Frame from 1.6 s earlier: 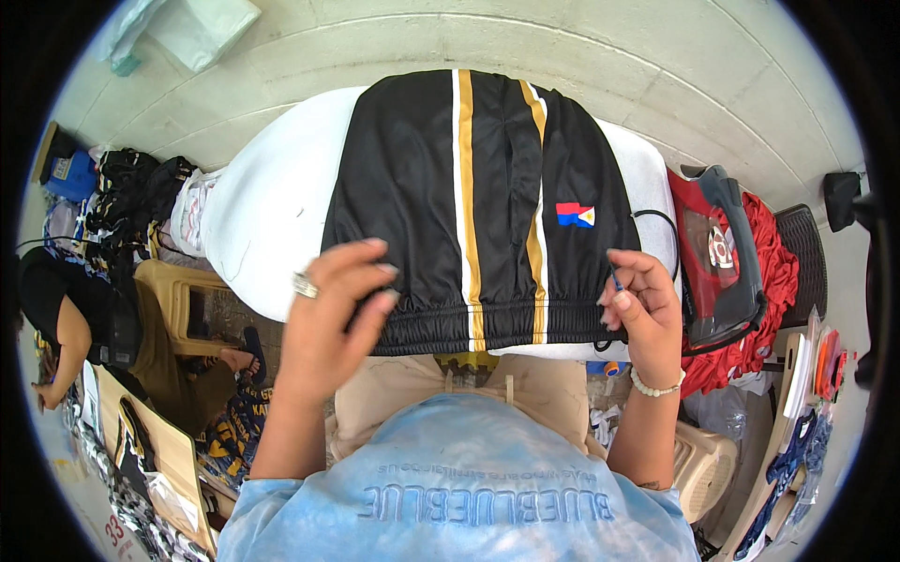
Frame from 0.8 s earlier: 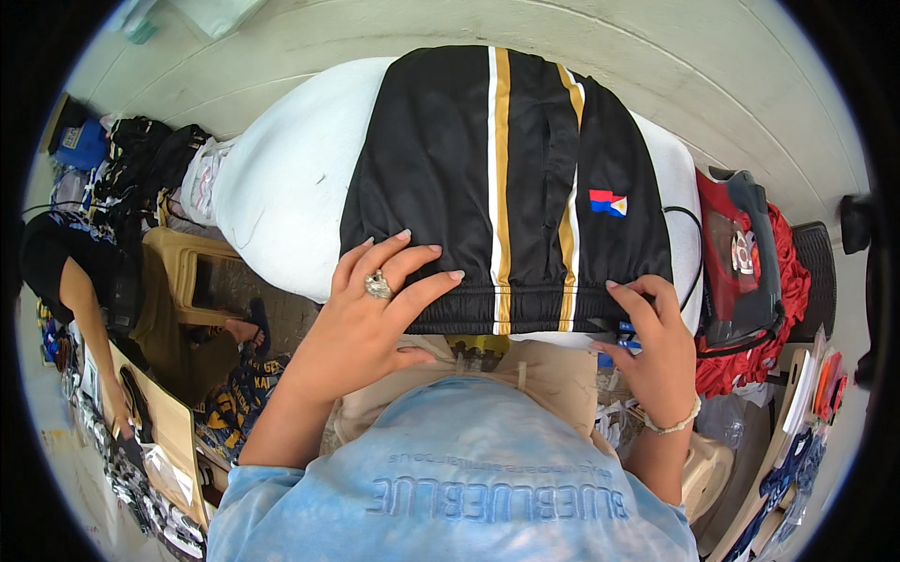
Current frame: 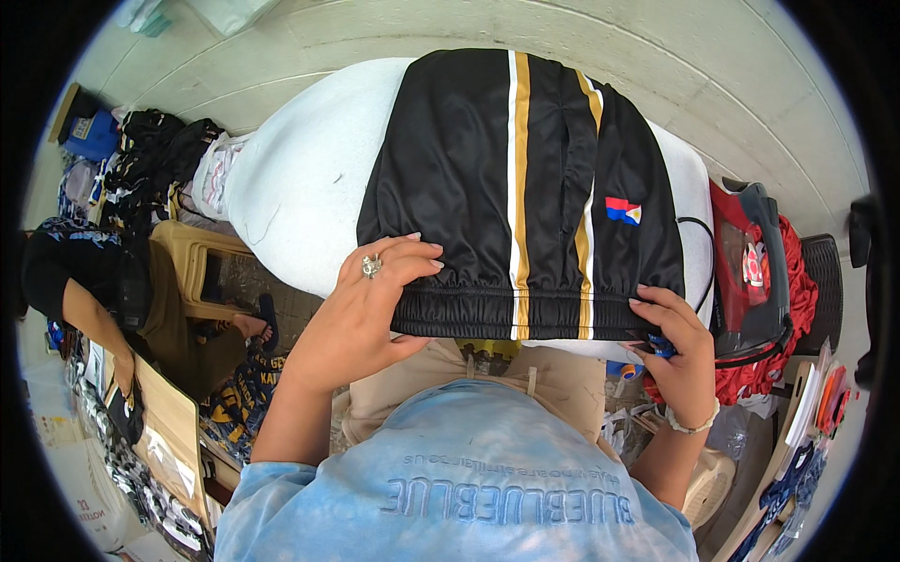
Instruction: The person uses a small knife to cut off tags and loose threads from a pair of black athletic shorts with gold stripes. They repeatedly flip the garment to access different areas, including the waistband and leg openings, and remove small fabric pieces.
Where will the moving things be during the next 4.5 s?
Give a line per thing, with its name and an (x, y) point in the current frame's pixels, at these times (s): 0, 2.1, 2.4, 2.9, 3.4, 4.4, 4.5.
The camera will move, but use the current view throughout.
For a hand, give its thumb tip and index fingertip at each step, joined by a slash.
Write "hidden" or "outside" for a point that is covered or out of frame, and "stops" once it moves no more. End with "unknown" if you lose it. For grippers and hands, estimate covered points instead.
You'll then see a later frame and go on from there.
blue and red thread snips: (658, 346) (622, 268) (632, 267) (570, 282) (563, 277) (621, 265) (622, 266)
left hand: (423, 335)/(436, 274) (498, 290)/(517, 266) (493, 261)/(503, 248) (486, 250)/(500, 242) (479, 248)/(499, 240) (547, 271)/(546, 258) (547, 267)/(546, 256)
right hand: (651, 348)/(638, 305) (594, 284)/(608, 242) (601, 274)/(618, 244) (549, 304)/(569, 269) (544, 290)/(560, 268) (616, 278)/(624, 253) (616, 277)/(624, 251)

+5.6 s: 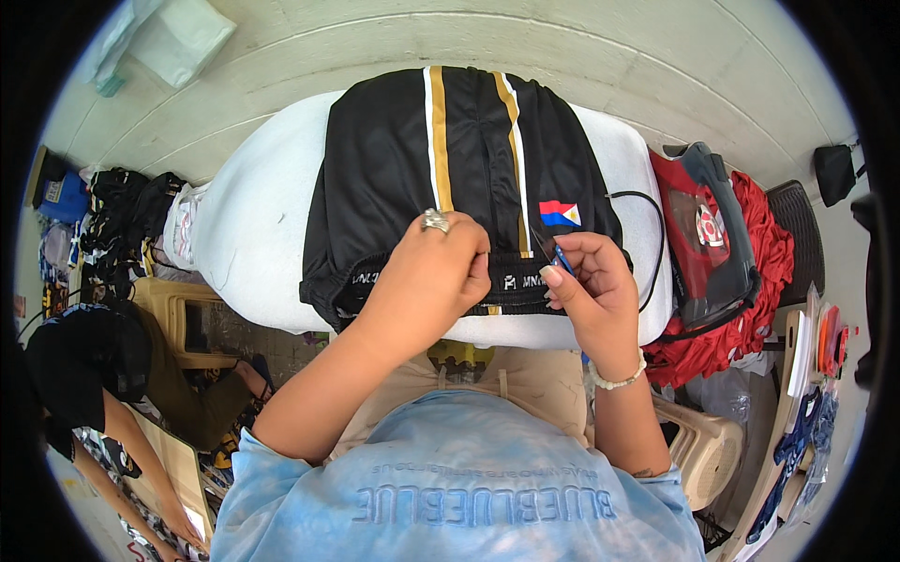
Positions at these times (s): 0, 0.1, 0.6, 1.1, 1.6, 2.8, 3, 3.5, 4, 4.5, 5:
blue and red thread snips: (560, 257) (560, 260) (537, 281) (548, 265) (550, 259) (544, 268) (517, 293) (499, 296) (540, 251) stops
left hand: (473, 262)/(476, 248) (471, 259)/(471, 246) (471, 257)/(472, 248) (388, 202)/(390, 194) (430, 265)/(443, 243) (440, 303)/(450, 286) (437, 296)/(440, 280) (438, 293)/(438, 277) (255, 202)/(241, 184) (440, 287)/(457, 258) (441, 262)/(442, 249)
right hand: (541, 275)/(555, 243) (540, 278)/(555, 246) (521, 296)/(539, 273) (531, 278)/(546, 262) (534, 272)/(546, 256) (526, 287)/(539, 265) (503, 320)/(518, 285) (478, 312)/(499, 292) (541, 268)/(544, 247) (537, 273)/(542, 249) (534, 275)/(540, 250)

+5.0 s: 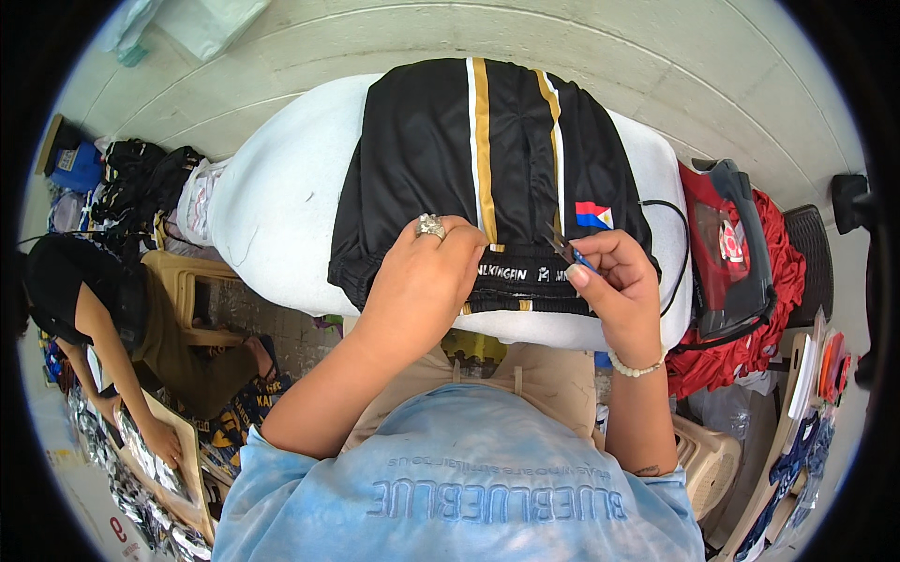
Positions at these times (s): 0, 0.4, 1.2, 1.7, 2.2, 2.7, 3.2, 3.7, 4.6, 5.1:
blue and red thread snips: (575, 254) (576, 254) (576, 256) (577, 256) (576, 257) (558, 307) (536, 318) (552, 311) (527, 323) (526, 323)
left hand: (474, 254)/(477, 241) (469, 267)/(477, 247) (492, 303)/(498, 288) (445, 253)/(447, 256) (489, 295)/(493, 285) (464, 268)/(463, 265) (461, 263)/(466, 264) (468, 274)/(479, 263) stops
right hand: (568, 275)/(574, 250) (570, 270)/(574, 247) (568, 277)/(575, 252) (570, 278)/(577, 253) (570, 278)/(578, 253) (535, 326)/(560, 292) (510, 330)/(547, 311) (530, 324)/(566, 306) (505, 334)/(544, 323) (510, 335)/(544, 325)

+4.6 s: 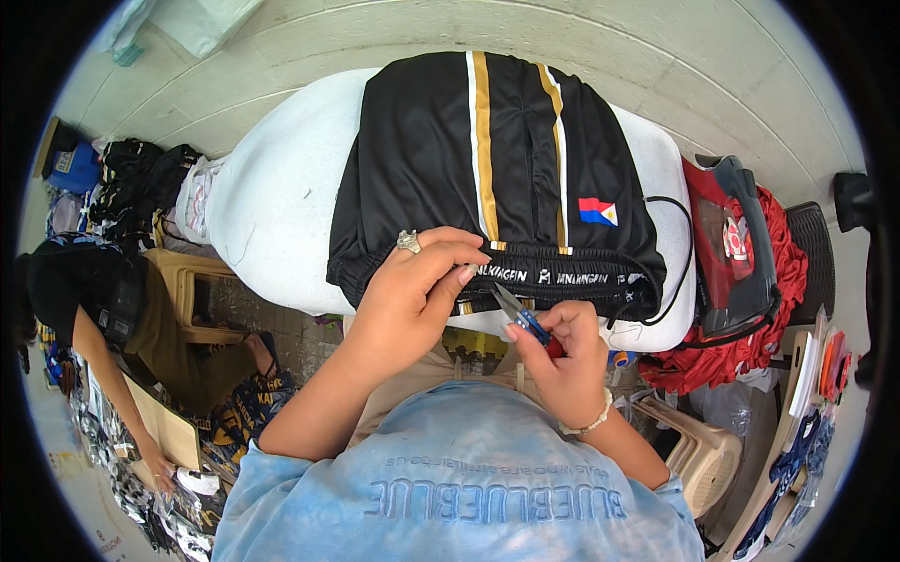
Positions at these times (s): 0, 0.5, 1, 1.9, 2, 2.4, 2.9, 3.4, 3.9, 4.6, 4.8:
blue and red thread snips: (529, 322) (528, 322) (530, 339) (563, 331) (562, 330) (583, 324) (586, 326) (575, 329) (573, 326) (526, 270) (521, 282)
left hand: (466, 272)/(480, 264) (466, 272)/(480, 265) (464, 269)/(479, 252) (310, 245)/(323, 248) (308, 245)/(322, 248) (344, 255)/(336, 215) (392, 278)/(375, 243) (456, 303)/(454, 288) (455, 293)/(450, 286) (436, 281)/(431, 277) (437, 277)/(431, 274)
right hand: (507, 333)/(546, 321) (512, 333)/(546, 324) (509, 352)/(548, 332) (541, 338)/(575, 324) (539, 336)/(572, 324) (557, 329)/(595, 308) (559, 335)/(596, 300) (552, 336)/(587, 302) (548, 340)/(583, 302) (502, 291)/(517, 252) (504, 305)/(515, 272)

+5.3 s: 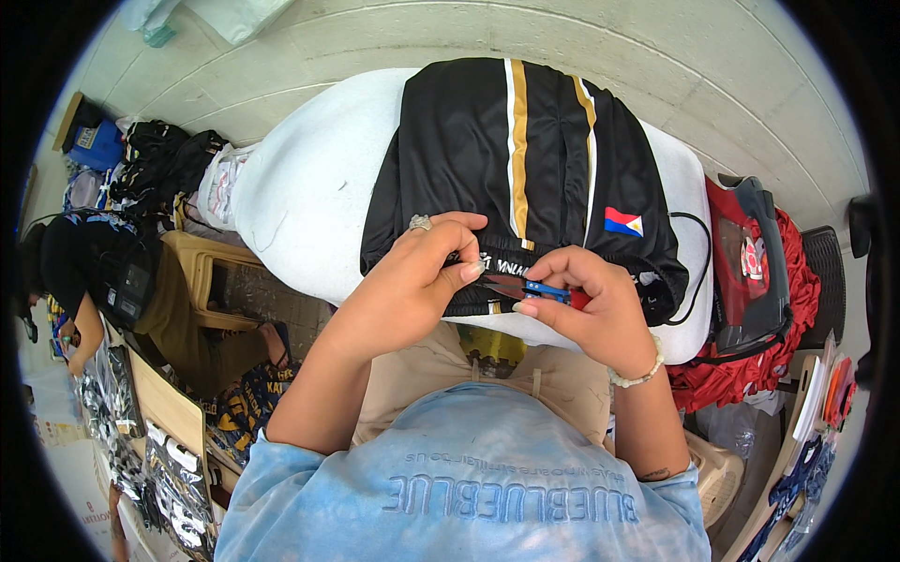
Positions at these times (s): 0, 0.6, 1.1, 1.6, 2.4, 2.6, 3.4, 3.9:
blue and red thread snips: (539, 289) (543, 288) (529, 291) (596, 240) (594, 236) (588, 239) (530, 283) (584, 235)
left hand: (471, 271)/(468, 266) (470, 269)/(467, 265) (473, 268)/(468, 265) (460, 284)/(472, 264) (452, 308)/(476, 283) (461, 290)/(476, 272) (465, 276)/(473, 267) (302, 187)/(298, 183)
right hand: (520, 311)/(535, 279) (521, 306)/(547, 264) (512, 309)/(538, 270) (596, 249)/(601, 224) (595, 247)/(602, 221) (587, 253)/(598, 228) (515, 299)/(542, 268) (590, 238)/(583, 219)

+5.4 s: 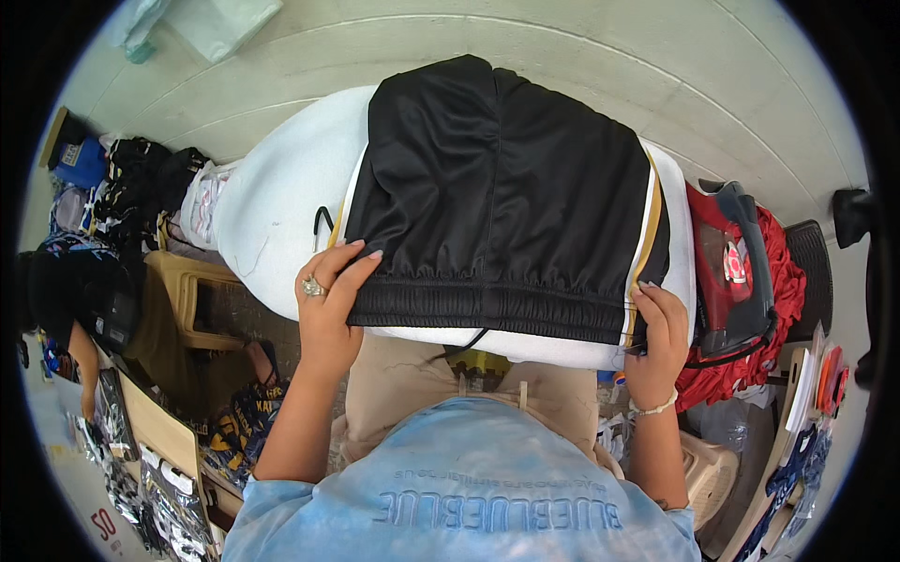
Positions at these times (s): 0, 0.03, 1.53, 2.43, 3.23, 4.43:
blue and red thread snips: (636, 348) (635, 348) (649, 286) (638, 283) (636, 279) (643, 285)
left hand: (357, 293)/(381, 249) (359, 293)/(378, 251) (379, 226)/(375, 219) (483, 272)/(496, 247) (475, 252)/(476, 240) (489, 274)/(507, 248)
right hand: (640, 323)/(637, 292) (640, 324)/(637, 292) (628, 259)/(639, 265) stops

